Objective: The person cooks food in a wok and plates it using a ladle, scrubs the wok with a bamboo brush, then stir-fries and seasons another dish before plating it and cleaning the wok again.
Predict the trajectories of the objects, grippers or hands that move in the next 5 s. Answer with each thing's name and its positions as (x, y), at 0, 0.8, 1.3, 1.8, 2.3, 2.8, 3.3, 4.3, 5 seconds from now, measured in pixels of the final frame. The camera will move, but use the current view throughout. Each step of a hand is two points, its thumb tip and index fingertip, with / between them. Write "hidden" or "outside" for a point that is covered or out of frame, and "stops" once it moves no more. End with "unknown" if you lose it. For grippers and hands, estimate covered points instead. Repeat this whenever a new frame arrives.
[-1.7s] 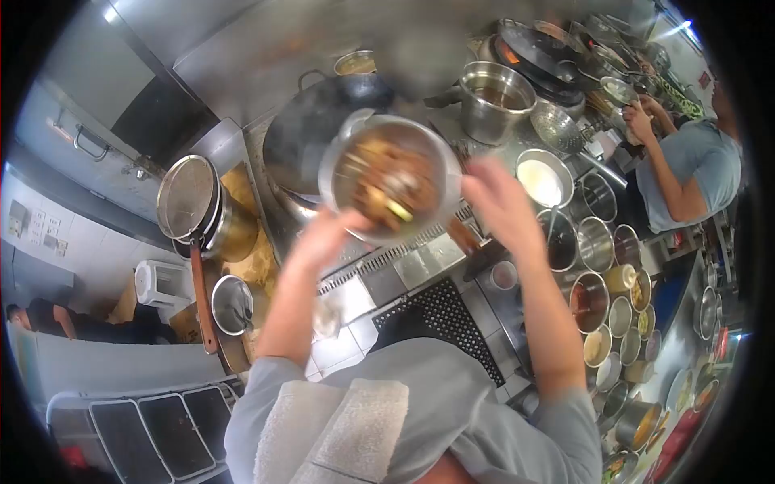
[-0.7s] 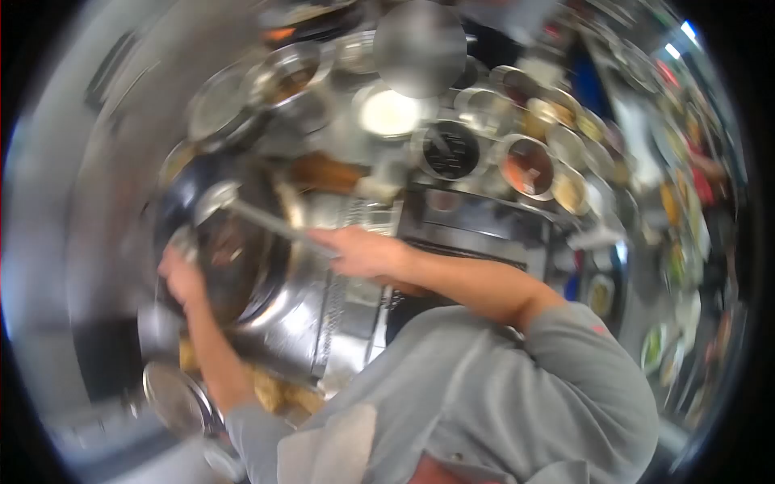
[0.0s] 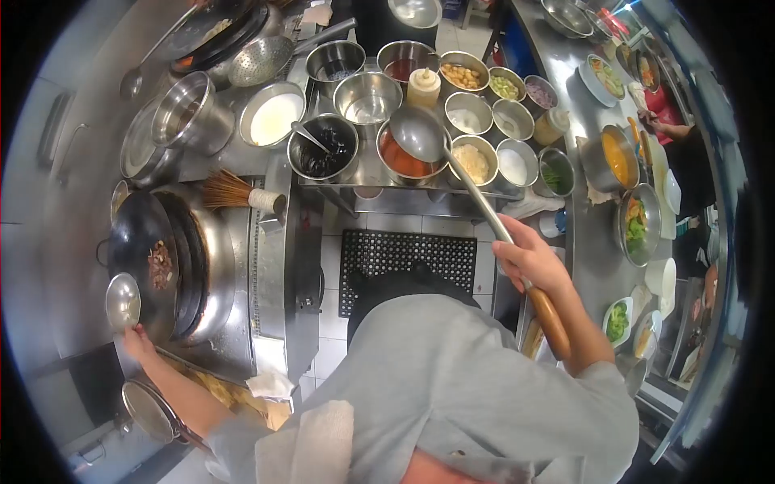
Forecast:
long steel ladle with wooden handle: (475, 194) (462, 175) (160, 273) (144, 209) (136, 148) (126, 150) (128, 216) (137, 211) (215, 183)
small steel bowl: (122, 302) (141, 312) (143, 282) (117, 288) (173, 395) (210, 397) (215, 374) (248, 271) (250, 274)
left hand: (127, 322)/(129, 321) (148, 337)/(149, 334) (147, 300)/(149, 300) (129, 307)/(129, 307) (202, 407)/(197, 408) (239, 413)/(232, 410) (230, 395)/(227, 392) (261, 302)/(258, 308) (176, 285)/(184, 297)
right hand: (494, 247)/(488, 217) (525, 221)/(493, 202) (185, 308)/(174, 279) (181, 250)/(169, 226) (139, 162)/(144, 159) (120, 150)/(125, 146) (121, 210)/(131, 224) (141, 211)/(139, 218) (227, 199)/(219, 197)

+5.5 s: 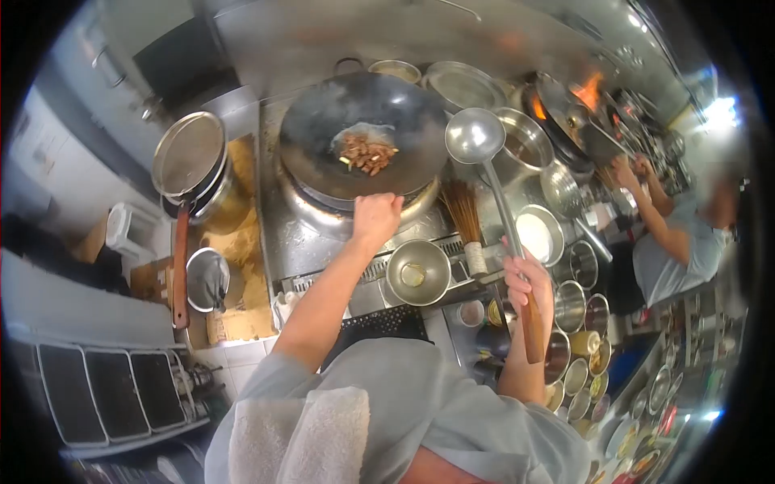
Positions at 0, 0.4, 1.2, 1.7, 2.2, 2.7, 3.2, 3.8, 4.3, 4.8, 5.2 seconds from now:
long steel ladle with wooden handle: (504, 212) (418, 181) (417, 183) (407, 176) (419, 188) (433, 203) (451, 222) (418, 175) (431, 178) (452, 209) (590, 296)
small steel bowl: (418, 272) (418, 272) (415, 273) (420, 285) (486, 445) outside outside stops
left hand: (403, 203)/(392, 212) (404, 200)/(393, 210) (392, 262)/(384, 248) (394, 282)/(391, 276) (485, 436)/(488, 434) outside (462, 423)/(464, 418) (389, 205)/(392, 196) (409, 196)/(404, 198) (410, 191)/(405, 188) (529, 283)/(532, 280)
right hand: (516, 258)/(506, 239) (435, 223)/(426, 194) (429, 219)/(422, 186) (408, 214)/(421, 182) outside outside outside (417, 215)/(422, 199) (425, 203)/(426, 196) (439, 261)/(441, 247) (580, 322)/(590, 308)

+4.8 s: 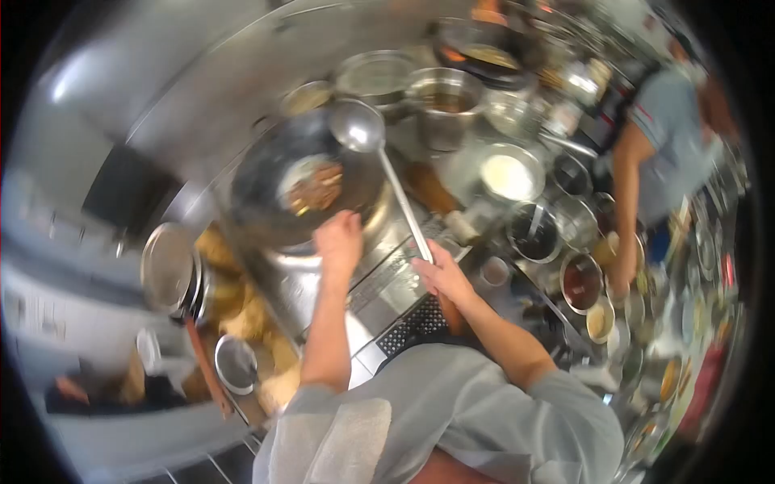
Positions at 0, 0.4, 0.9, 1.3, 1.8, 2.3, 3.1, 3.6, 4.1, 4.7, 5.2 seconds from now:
long steel ladle with wooden handle: (406, 208) (585, 216) (590, 232) (597, 231) (596, 222) (577, 237) (593, 283) (594, 290) (592, 287) (460, 171) (356, 179)
metal sauce spoon: (535, 223) (535, 223) (535, 230) (522, 236) (525, 236) (518, 233) (528, 209) (530, 214) (523, 221) hidden hidden
left hand: (356, 216)/(352, 215) (513, 239)/(515, 234) (539, 209)/(544, 204) (520, 231)/(517, 226) (524, 224)/(516, 227) (500, 230)/(498, 241) (511, 218)/(505, 220) (512, 227)/(508, 228) (508, 235)/(503, 235) (469, 312)/(470, 299) (352, 283)/(349, 273)
right hand: (414, 265)/(411, 249) (584, 251)/(590, 228) (591, 247)/(594, 237) (599, 247)/(600, 235) (598, 244)/(597, 228) (603, 280)/(590, 254) (611, 320)/(602, 293) (611, 325)/(602, 300) (608, 324)/(601, 297) (492, 208)/(475, 184) (369, 211)/(356, 184)

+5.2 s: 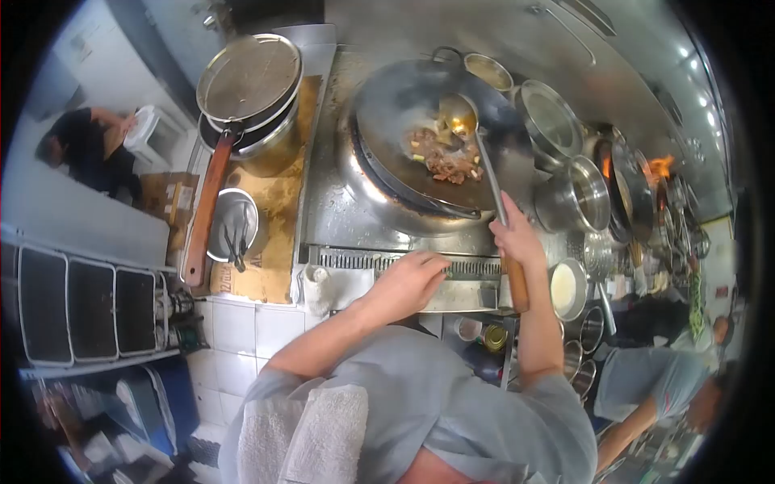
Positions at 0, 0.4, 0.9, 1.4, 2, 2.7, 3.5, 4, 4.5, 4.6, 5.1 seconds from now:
long steel ladle with wooden handle: (494, 188) (509, 178) (485, 193) (498, 183) (473, 184) (473, 183) (486, 207) (486, 207) (486, 207) (486, 207) (496, 199)
squeeze bottle of amber liquid: (566, 401) (566, 401) (566, 401) (566, 401) (566, 401) (566, 401) (566, 401) (570, 398) (601, 371) (583, 315) (415, 125)
left hand: (441, 279)/(446, 267) (486, 232)/(480, 227) (478, 228)/(472, 228) (486, 229)/(476, 233) (484, 225)/(475, 227) (474, 228)/(467, 223) (482, 289)/(487, 274) (463, 372)/(467, 370) (567, 402)/(608, 341) (567, 343)/(585, 274) (404, 148)/(416, 101)
right hand: (494, 231)/(500, 196) (513, 219)/(512, 191) (516, 225)/(517, 226) (519, 243)/(526, 201) (505, 256)/(506, 207) (506, 270)/(525, 235) (532, 451)/(533, 449) (563, 399)/(586, 395) (592, 401)/(645, 347) (611, 356)/(632, 267) (495, 253)/(495, 226)

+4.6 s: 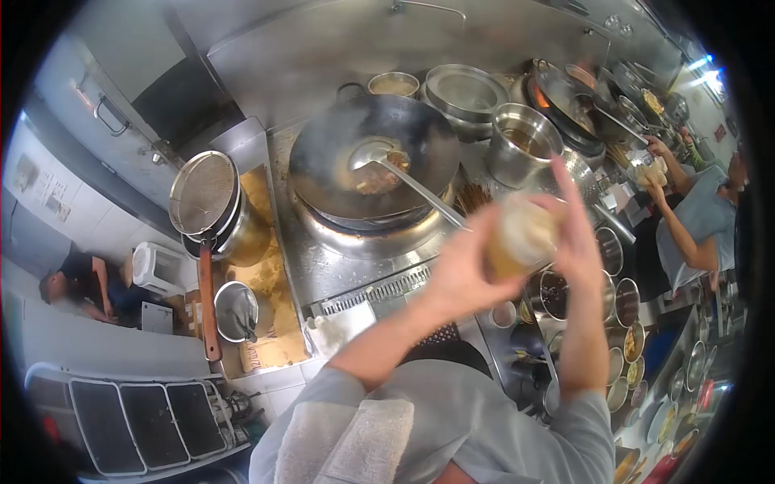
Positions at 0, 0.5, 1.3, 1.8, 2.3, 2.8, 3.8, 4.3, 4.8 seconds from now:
long steel ladle with wooden handle: (429, 196) (424, 190) (430, 207) (421, 213) (467, 226) (544, 287) (418, 195) (427, 202) (436, 186)
squeeze bottle of amber liquid: (518, 240) (323, 170) (314, 161) (299, 163) (328, 222) (643, 326) (622, 331) (613, 333) (613, 333)
squeeze bottle of dark sauce: hidden hidden hidden hidden hidden (633, 415) (334, 188) (334, 173) (300, 136)
left hand: (525, 275)/(499, 202) (325, 192)/(315, 152) (303, 176)/(313, 146) (293, 179)/(298, 146) (335, 231)/(330, 194) (643, 345)/(651, 315) (353, 219)/(311, 185) (331, 191)/(322, 163) (318, 153)/(288, 142)
right hand: (555, 259)/(548, 163) (437, 235)/(431, 212) (442, 242)/(431, 225) (428, 239)/(427, 233) (461, 268)/(457, 241) (627, 410)/(647, 418) (429, 225)/(427, 202) (441, 232)/(435, 228) (435, 207)/(436, 205)

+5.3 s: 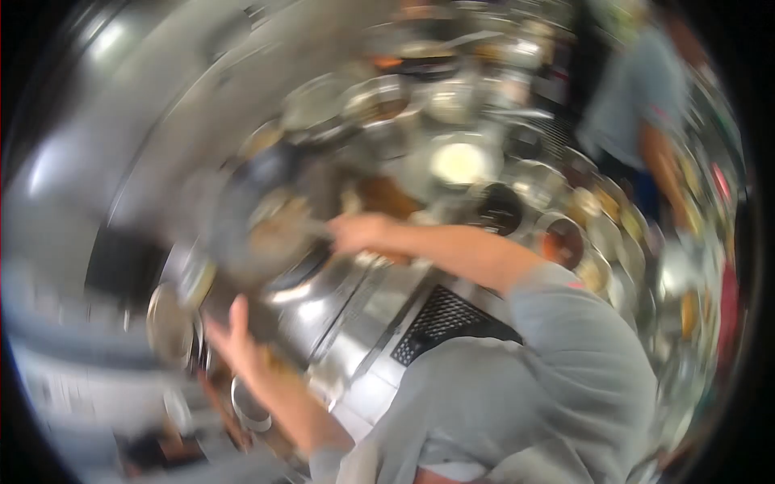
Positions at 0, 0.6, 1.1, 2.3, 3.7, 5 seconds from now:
long steel ladle with wooden handle: (317, 227) (408, 244) (408, 244) (309, 210) (326, 224) (331, 219)
large black wok: (269, 218) (269, 218) (269, 218) (279, 211) (286, 216) (279, 215)
squeeze bottle of dark sauce: (212, 294) (664, 256) (674, 273) hidden hidden hidden
left hand: (237, 299)/(210, 292) (621, 321)/(644, 276) (523, 325)/(525, 313) (318, 241)/(319, 249) (333, 245)/(331, 242) (321, 232)/(322, 243)
right hand: (335, 246)/(343, 239) (651, 273)/(666, 250) (665, 267)/(686, 271) (320, 205)/(319, 215) (351, 230)/(333, 218) (363, 236)/(343, 211)

